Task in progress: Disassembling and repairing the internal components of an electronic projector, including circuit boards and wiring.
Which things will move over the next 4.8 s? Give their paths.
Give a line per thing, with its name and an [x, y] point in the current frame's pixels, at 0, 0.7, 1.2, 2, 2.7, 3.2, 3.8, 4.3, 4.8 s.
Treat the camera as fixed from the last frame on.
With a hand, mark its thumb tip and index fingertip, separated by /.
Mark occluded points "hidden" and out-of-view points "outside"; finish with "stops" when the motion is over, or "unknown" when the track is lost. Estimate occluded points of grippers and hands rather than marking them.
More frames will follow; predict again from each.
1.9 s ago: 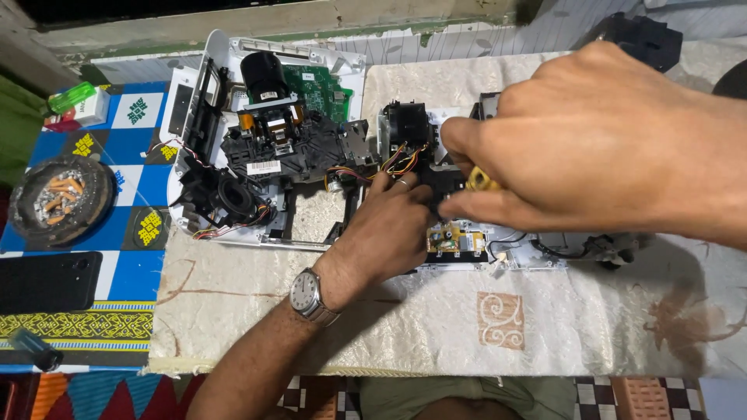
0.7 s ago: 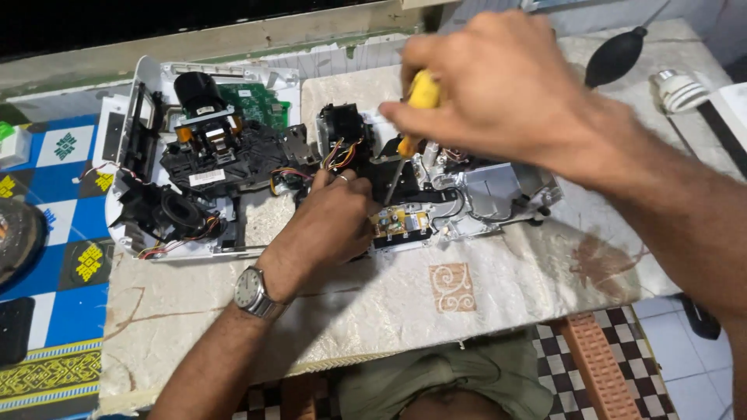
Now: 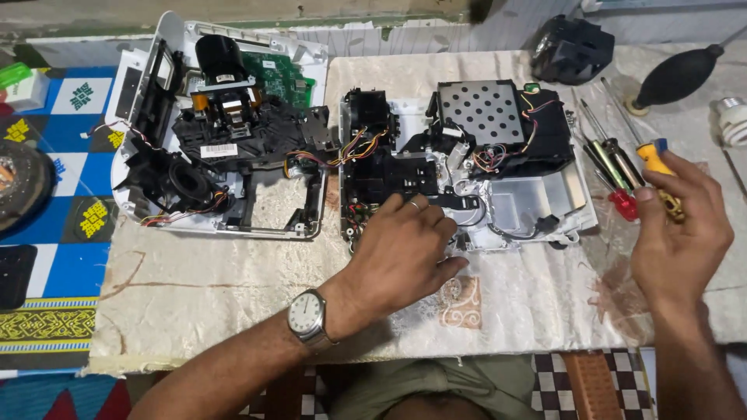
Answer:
yellow-handled screwdriver: [652, 160] [615, 170] [603, 172] [596, 171] stops
left hand: [470, 262]/[440, 242] [441, 213]/[437, 212] [447, 204]/[442, 199] [445, 202]/[444, 196] [443, 215]/[435, 217] [449, 238]/[448, 224] [436, 224]/[439, 206] [442, 224]/[441, 215] [442, 223]/[443, 219]
right hand: [649, 190]/[648, 171] [606, 204]/[596, 181] [601, 233]/[590, 193] [497, 234]/[500, 220] [471, 219]/[469, 210] [479, 220]/[473, 220] [477, 221]/[462, 225] [466, 218]/[457, 214] [489, 209]/[476, 197]

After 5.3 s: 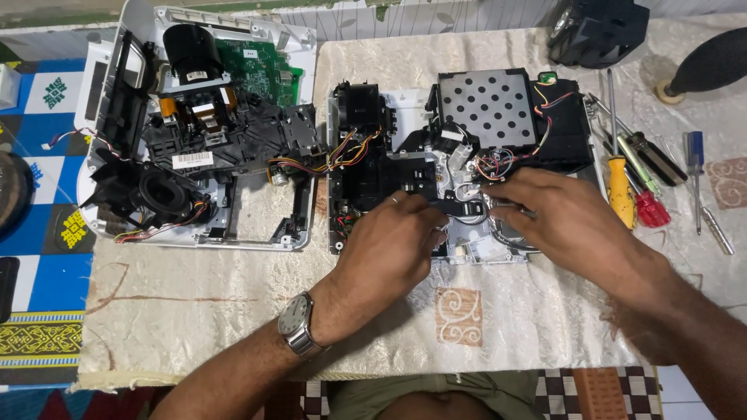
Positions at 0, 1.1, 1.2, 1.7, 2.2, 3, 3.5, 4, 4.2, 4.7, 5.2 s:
left hand: [442, 236]/[442, 227] [433, 236]/[437, 223] [434, 237]/[438, 223] [431, 235]/[435, 227] [433, 232]/[440, 225] [450, 249]/[456, 226] [433, 248]/[442, 229] [411, 243]/[434, 236] [418, 243]/[428, 240] [414, 249]/[423, 245] [409, 254]/[432, 234]
right hand: [496, 218]/[484, 190] [521, 217]/[498, 210] [526, 218]/[496, 209] [487, 222]/[497, 211] [478, 234]/[483, 217] [472, 230]/[481, 221] [453, 262]/[449, 227] [459, 255]/[461, 235] [459, 253]/[462, 235] [465, 244]/[464, 227] [451, 234]/[444, 228]

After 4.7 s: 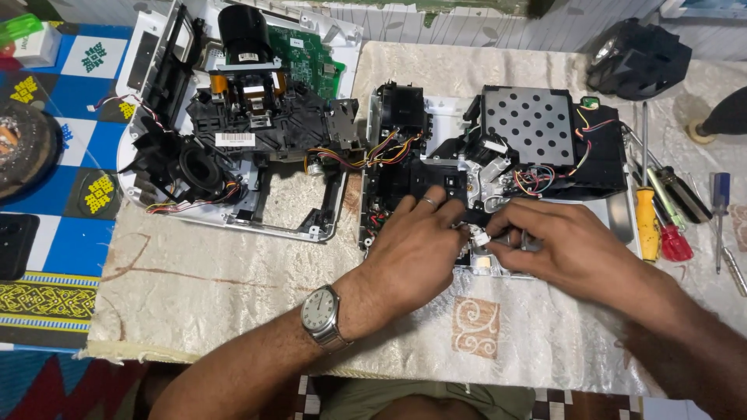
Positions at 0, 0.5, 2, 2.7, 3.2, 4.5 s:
left hand: [439, 255]/[447, 252] [434, 259]/[457, 243] [457, 250]/[451, 250] [443, 244]/[464, 240] [438, 246]/[452, 245] [440, 259]/[444, 252]
right hand: [493, 256]/[492, 239] [480, 245]/[474, 238] [504, 240]/[484, 236] [488, 246]/[475, 236] [479, 267]/[472, 248] [467, 254]/[469, 244]

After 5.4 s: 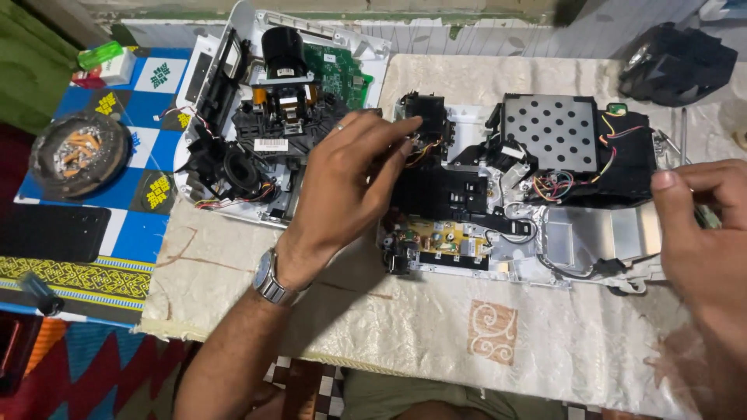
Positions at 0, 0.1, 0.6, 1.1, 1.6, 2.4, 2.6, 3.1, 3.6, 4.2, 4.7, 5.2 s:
left hand: [407, 151]/[416, 123] [401, 153]/[413, 123] [419, 189]/[435, 168] [408, 177]/[427, 157] [407, 179]/[427, 160] [435, 215]/[451, 188] [467, 230]/[480, 205] [498, 180]/[488, 197] [506, 192]/[498, 193] [506, 187]/[481, 202] [514, 191]/[498, 195] [511, 192]/[493, 197]
right hand: [669, 173]/[671, 184] [679, 173]/[684, 176] [664, 171]/[690, 138] [646, 190]/[673, 150] [559, 263]/[546, 240] [538, 234]/[533, 221] [538, 240]/[533, 219] [540, 240]/[533, 221] [538, 239]/[533, 220] [537, 241]/[533, 225] [541, 246]/[522, 222] [547, 245]/[522, 226]

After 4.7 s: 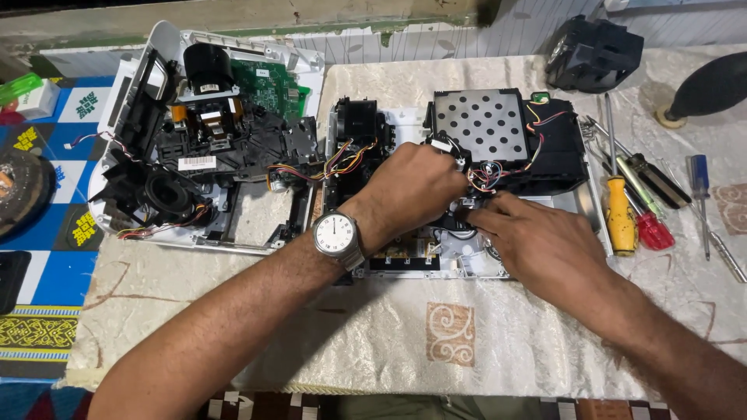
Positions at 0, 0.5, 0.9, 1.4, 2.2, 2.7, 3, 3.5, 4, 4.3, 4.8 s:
left hand: [459, 187]/[444, 193] [456, 188]/[439, 196] [437, 185]/[440, 198] [430, 194]/[439, 196] [427, 214]/[444, 214] [421, 234]/[437, 229] [438, 236]/[447, 244] [434, 196]/[438, 200] [435, 186]/[436, 193] [443, 182]/[437, 187] [442, 191]/[436, 197]
right hand: [489, 238]/[470, 217] [496, 237]/[471, 221] [488, 235]/[483, 223] [488, 236]/[480, 224] [497, 221]/[489, 217] [508, 209]/[502, 212] [513, 205]/[509, 207] [520, 211]/[510, 213] [512, 222]/[499, 219] [506, 222]/[492, 220] [513, 220]/[502, 216]

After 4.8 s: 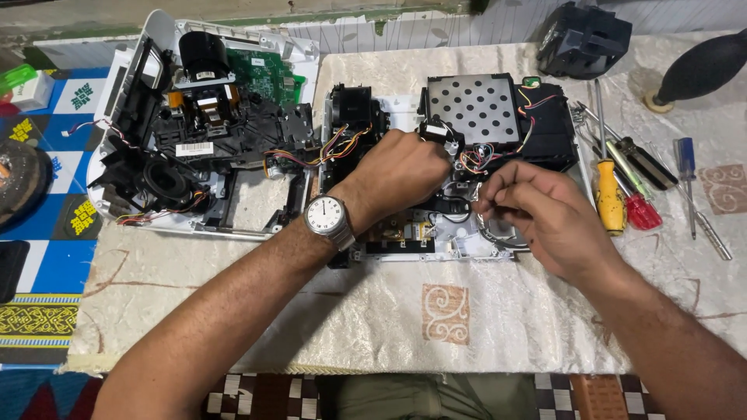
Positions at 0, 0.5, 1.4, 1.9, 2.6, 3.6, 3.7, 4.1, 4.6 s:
left hand: [433, 175]/[428, 181] [431, 170]/[428, 176] [335, 222]/[339, 201] [328, 223]/[332, 202] [325, 219]/[328, 202] [340, 163]/[332, 123] [340, 159]/[333, 123] [327, 144]/[330, 124] [244, 165]/[244, 134]
right hand: [501, 198]/[491, 195] [494, 195]/[482, 191] [464, 215]/[443, 191] [460, 212]/[440, 189] [459, 215]/[445, 190] [551, 170]/[568, 199] [549, 170]/[564, 200] [540, 172]/[555, 198] [558, 176]/[568, 215]

